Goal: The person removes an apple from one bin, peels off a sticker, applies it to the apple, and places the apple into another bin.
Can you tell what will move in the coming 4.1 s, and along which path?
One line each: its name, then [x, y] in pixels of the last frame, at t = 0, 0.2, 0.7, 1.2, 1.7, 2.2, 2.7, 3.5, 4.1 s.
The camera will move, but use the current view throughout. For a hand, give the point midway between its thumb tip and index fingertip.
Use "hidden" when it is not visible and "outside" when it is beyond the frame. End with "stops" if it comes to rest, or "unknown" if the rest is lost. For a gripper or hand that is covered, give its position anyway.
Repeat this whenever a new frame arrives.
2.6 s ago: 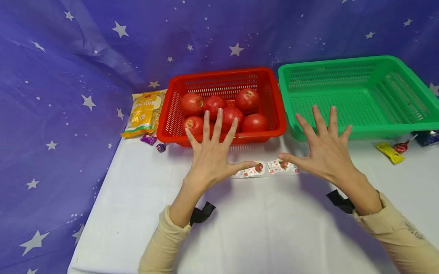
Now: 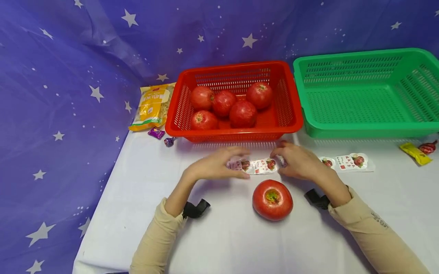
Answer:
strip of apple stickers: [283, 164] [286, 164] [300, 153] [313, 156] [315, 151] [312, 147] [309, 143] [302, 140] [302, 139]
white apple sticker: [224, 170] [227, 170] [235, 171] [253, 165] [259, 160] [260, 153] [259, 149] stops
white apple sticker: [241, 166] [242, 166] [255, 162] hidden hidden hidden hidden hidden hidden
left hand: [247, 172] [227, 165] [245, 168] [265, 165] [266, 162] [266, 158] [264, 153] [261, 150] [264, 149]
right hand: [277, 166] [286, 164] [262, 157] [273, 157] [271, 156] [264, 154] [266, 151] stops

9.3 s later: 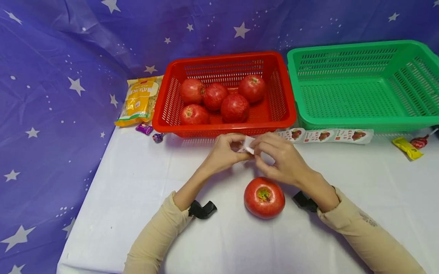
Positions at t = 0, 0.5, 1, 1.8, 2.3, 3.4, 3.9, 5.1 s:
red apple: [265, 198] [265, 198] [265, 198] [256, 164] stops
strip of apple stickers: [302, 135] [289, 133] [287, 145] stops
white apple sticker: [250, 149] [252, 172] [275, 146] [264, 159] [262, 164] [268, 154] [262, 157] [262, 164]
left hand: [249, 149] [242, 149] [253, 173] [258, 155] [256, 150] [259, 159] [260, 158] [263, 164]
right hand: [255, 158] [265, 163] [277, 140] [260, 156] [259, 156] [263, 152] [259, 159] [250, 156]

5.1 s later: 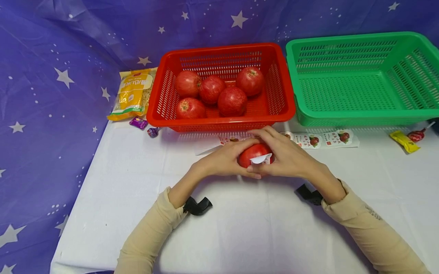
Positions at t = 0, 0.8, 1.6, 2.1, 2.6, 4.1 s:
red apple: [256, 158] [259, 165] [260, 169] [266, 179] hidden [310, 75]
white apple sticker: [261, 159] [263, 169] [266, 172] [270, 185] hidden [315, 82]
left hand: [261, 160] [263, 168] [263, 171] [254, 167] [311, 96] [167, 105]
right hand: [248, 152] [257, 154] [258, 171] [261, 177] unknown

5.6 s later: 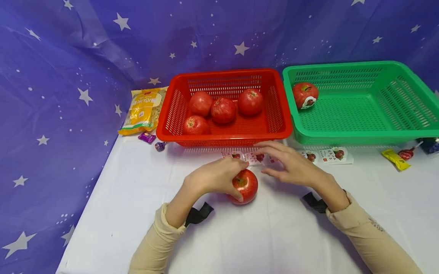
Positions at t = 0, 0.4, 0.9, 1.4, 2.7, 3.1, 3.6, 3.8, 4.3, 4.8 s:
red apple: [242, 186] [249, 194] stops
strip of apple stickers: [272, 158] [285, 151] [295, 151] [302, 159] [314, 156] [312, 158] [323, 161] [304, 161] stops
white apple sticker: [233, 158] [242, 158] [250, 160] [248, 158] [261, 157] [261, 151] [265, 143] [257, 149] [259, 157] [268, 150]
left hand: [247, 187] [256, 184] [242, 160] [253, 156] [252, 157] [247, 164] [255, 161] [256, 154] [257, 169] [251, 184]
right hand: [256, 169] [263, 172] [265, 168] [251, 170] [268, 155] [270, 151] [272, 147] [264, 156] [260, 151] [271, 147]

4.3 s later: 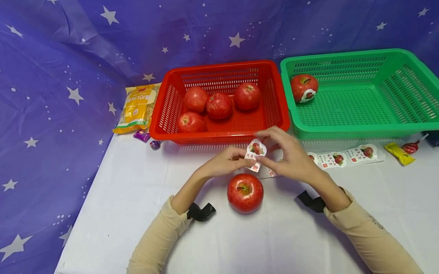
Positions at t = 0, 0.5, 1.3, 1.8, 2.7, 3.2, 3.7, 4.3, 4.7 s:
red apple: [245, 193] [245, 193] [242, 165] [244, 165] [247, 163] [251, 167] [253, 169] stops
white apple sticker: [255, 155] [264, 148] [256, 165] [253, 167] [251, 162] [257, 178] [256, 176] stops
left hand: [253, 168] [247, 183] [251, 156] [252, 153] [255, 163] [254, 169] [258, 172] stops
right hand: [256, 149] [267, 144] [254, 168] [252, 168] [247, 163] [244, 160] [247, 162] [247, 163] [248, 169]

